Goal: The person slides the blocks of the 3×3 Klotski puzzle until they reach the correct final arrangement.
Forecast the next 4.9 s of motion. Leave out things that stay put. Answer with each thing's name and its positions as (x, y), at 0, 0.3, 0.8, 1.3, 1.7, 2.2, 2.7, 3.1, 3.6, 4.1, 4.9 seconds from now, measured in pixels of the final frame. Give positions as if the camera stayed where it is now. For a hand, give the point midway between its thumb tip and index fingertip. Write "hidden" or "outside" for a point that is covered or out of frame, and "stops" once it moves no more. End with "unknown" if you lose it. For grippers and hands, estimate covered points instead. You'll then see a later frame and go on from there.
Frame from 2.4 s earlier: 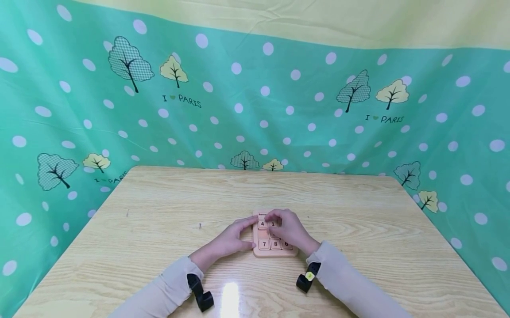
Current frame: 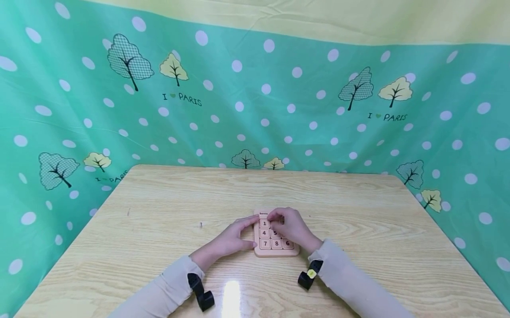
right hand: (267, 225) (266, 225) (281, 223) (286, 224) (282, 224) (275, 224) (284, 231) (286, 234) (285, 229) (283, 225) (288, 242)

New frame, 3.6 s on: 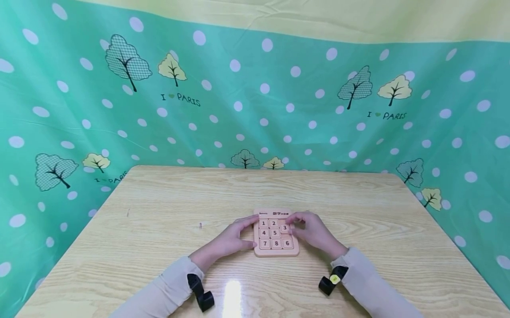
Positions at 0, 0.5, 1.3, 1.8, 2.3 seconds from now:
right hand: (285, 229) (283, 225) (287, 241) (287, 242) (286, 236)

